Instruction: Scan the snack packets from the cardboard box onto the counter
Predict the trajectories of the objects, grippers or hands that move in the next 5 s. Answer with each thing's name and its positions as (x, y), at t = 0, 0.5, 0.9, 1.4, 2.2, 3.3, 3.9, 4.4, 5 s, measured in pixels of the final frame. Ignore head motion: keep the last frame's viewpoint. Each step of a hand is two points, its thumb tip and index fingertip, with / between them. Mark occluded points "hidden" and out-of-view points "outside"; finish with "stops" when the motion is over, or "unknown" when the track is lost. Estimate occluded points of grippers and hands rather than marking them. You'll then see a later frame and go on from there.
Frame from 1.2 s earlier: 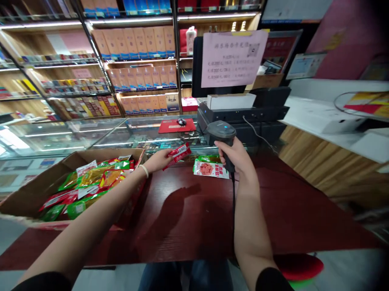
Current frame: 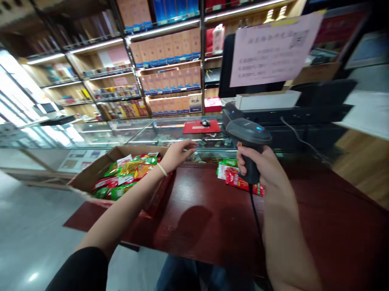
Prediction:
black handheld barcode scanner: (249, 141) (185, 170) (184, 168) (204, 153) (237, 169) (227, 179) (282, 162) (274, 164) (231, 176)
green-edged snack packet: hidden (133, 191) (136, 191) (140, 147) (191, 173) (194, 172) (239, 174) (244, 173) (215, 185)
left hand: (195, 149)/(198, 145) (135, 175)/(136, 173) (132, 193)/(130, 187) (139, 149)/(140, 144) (190, 166)/(199, 169) (199, 177)/(197, 172) (229, 183)/(234, 173) (228, 176)/(229, 170) (146, 161)/(148, 155)
right hand: (237, 148)/(239, 149) (176, 176)/(181, 179) (176, 179)/(179, 179) (195, 163)/(197, 163) (229, 172)/(232, 179) (220, 187)/(226, 188) (275, 162)/(275, 172) (267, 164)/(268, 174) (223, 178)/(226, 183)

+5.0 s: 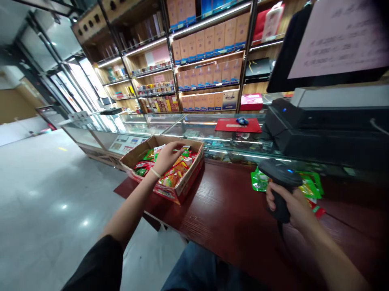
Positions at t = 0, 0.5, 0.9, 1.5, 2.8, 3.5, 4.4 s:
black handheld barcode scanner: (280, 183) (258, 185) (259, 184) (286, 181) (280, 181) (260, 192) (347, 182)
small red-edged orange snack packet: hidden hidden (176, 144) (238, 163) (225, 170) (216, 167) (276, 180)
left hand: (184, 151)/(186, 146) (177, 164)/(182, 158) (173, 148)/(172, 142) (234, 165)/(235, 163) (224, 169)/(234, 169) (220, 169)/(218, 167) (276, 196)/(278, 189)
right hand: (269, 183)/(272, 190) (248, 186)/(250, 191) (249, 186)/(252, 192) (277, 182)/(276, 187) (271, 183)/(273, 190) (255, 200)/(257, 198) (333, 179)/(335, 189)

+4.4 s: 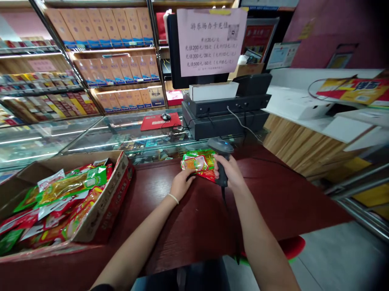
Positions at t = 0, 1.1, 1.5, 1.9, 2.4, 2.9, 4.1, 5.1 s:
black handheld barcode scanner: (221, 154) (178, 175) (174, 179) (181, 176) (192, 168) (185, 171) (233, 150) (162, 158)
small red-edged orange snack packet: (194, 164) (195, 187) stops
green-edged snack packet with brown filling: (72, 185) (72, 185) (87, 183) (66, 168) (153, 166) (152, 169) (202, 160) (208, 174)
left hand: (195, 179)/(195, 173) (84, 181)/(86, 175) (81, 195)/(85, 182) (66, 171)/(74, 168) (151, 164)/(153, 162) (158, 170)/(156, 168) (201, 175)/(206, 166) (91, 179)/(100, 169)
right hand: (215, 154)/(218, 160) (171, 183)/(178, 190) (167, 186)/(175, 194) (174, 182)/(179, 188) (185, 172)/(190, 178) (180, 178)/(185, 177) (228, 150)/(230, 158) (152, 163)/(157, 167)

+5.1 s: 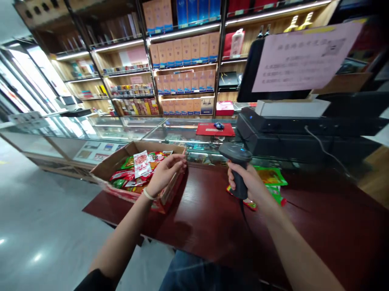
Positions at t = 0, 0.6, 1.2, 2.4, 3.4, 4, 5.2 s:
black handheld barcode scanner: (237, 162) (187, 162) (188, 165) (266, 195) (271, 176) (266, 176) (183, 171)
white-topped snack packet: (142, 164) (142, 164) (143, 164) (212, 173) (230, 177) (232, 177) (228, 176)
left hand: (182, 162)/(185, 157) (147, 173)/(142, 161) (137, 163)/(143, 160) (204, 175)/(204, 174) (224, 186)/(229, 182) (222, 179)/(224, 175) (149, 174)/(151, 166)
right hand: (228, 163)/(228, 168) (179, 164)/(185, 171) (180, 168)/(187, 172) (257, 198)/(261, 198) (264, 176)/(266, 184) (259, 177)/(261, 188) (175, 176)/(184, 178)

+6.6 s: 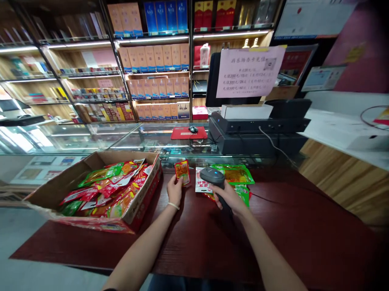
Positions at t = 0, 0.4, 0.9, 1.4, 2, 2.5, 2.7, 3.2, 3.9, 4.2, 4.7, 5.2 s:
black handheld barcode scanner: (215, 181) (211, 182) (235, 174) (254, 172) (215, 171) (158, 172) (151, 171) (156, 172) (207, 172) (219, 175) (210, 181) (236, 173)
small red-edged orange snack packet: (182, 172) (179, 173) (189, 173) (221, 178) (209, 182) stops
small red-edged orange snack packet: hidden hidden hidden hidden hidden hidden hidden (124, 171) (166, 156) (185, 171) (186, 174) (190, 175)
left hand: (183, 177)/(183, 174) (180, 177)/(180, 175) (186, 176)/(182, 173) (216, 175)/(216, 173) (167, 165)/(169, 159) (105, 170)/(107, 166) (116, 178)/(119, 175) (121, 179)/(120, 175) (162, 163)/(164, 163) (189, 177)/(187, 176) (189, 181)/(187, 179) (190, 180)/(188, 178)
right hand: (210, 184)/(213, 182) (207, 188)/(210, 191) (229, 174)/(233, 179) (249, 169)/(250, 179) (208, 174)/(211, 184) (149, 177)/(157, 184) (142, 178)/(150, 182) (147, 177)/(155, 182) (200, 174)/(204, 182) (212, 177)/(217, 182) (204, 187)/(209, 190) (229, 173)/(232, 182)

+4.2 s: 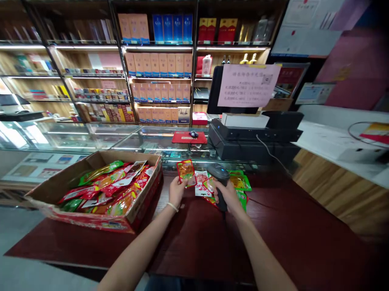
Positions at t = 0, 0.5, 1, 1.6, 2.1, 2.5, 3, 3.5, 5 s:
black handheld barcode scanner: (219, 179) (210, 184) (235, 177) (250, 176) (215, 169) (167, 170) (139, 174) (157, 174) (207, 188)
small red-edged orange snack packet: (186, 173) (186, 176) (190, 178) (218, 185) (213, 185) stops
small red-edged orange snack packet: hidden hidden hidden hidden hidden hidden hidden (110, 171) (178, 175)
left hand: (189, 179)/(187, 178) (189, 184)/(187, 182) (190, 183)/(188, 180) (212, 188)/(214, 185) (184, 174)/(185, 168) (118, 170)/(121, 166) (112, 185)/(115, 178) (110, 179)/(109, 176) (181, 179)/(178, 174)
right hand: (213, 180)/(216, 185) (204, 189)/(208, 192) (228, 177)/(231, 186) (245, 175)/(245, 184) (208, 172)/(212, 181) (158, 174)/(165, 178) (130, 179)/(140, 182) (148, 179)/(155, 181) (203, 193)/(206, 186)

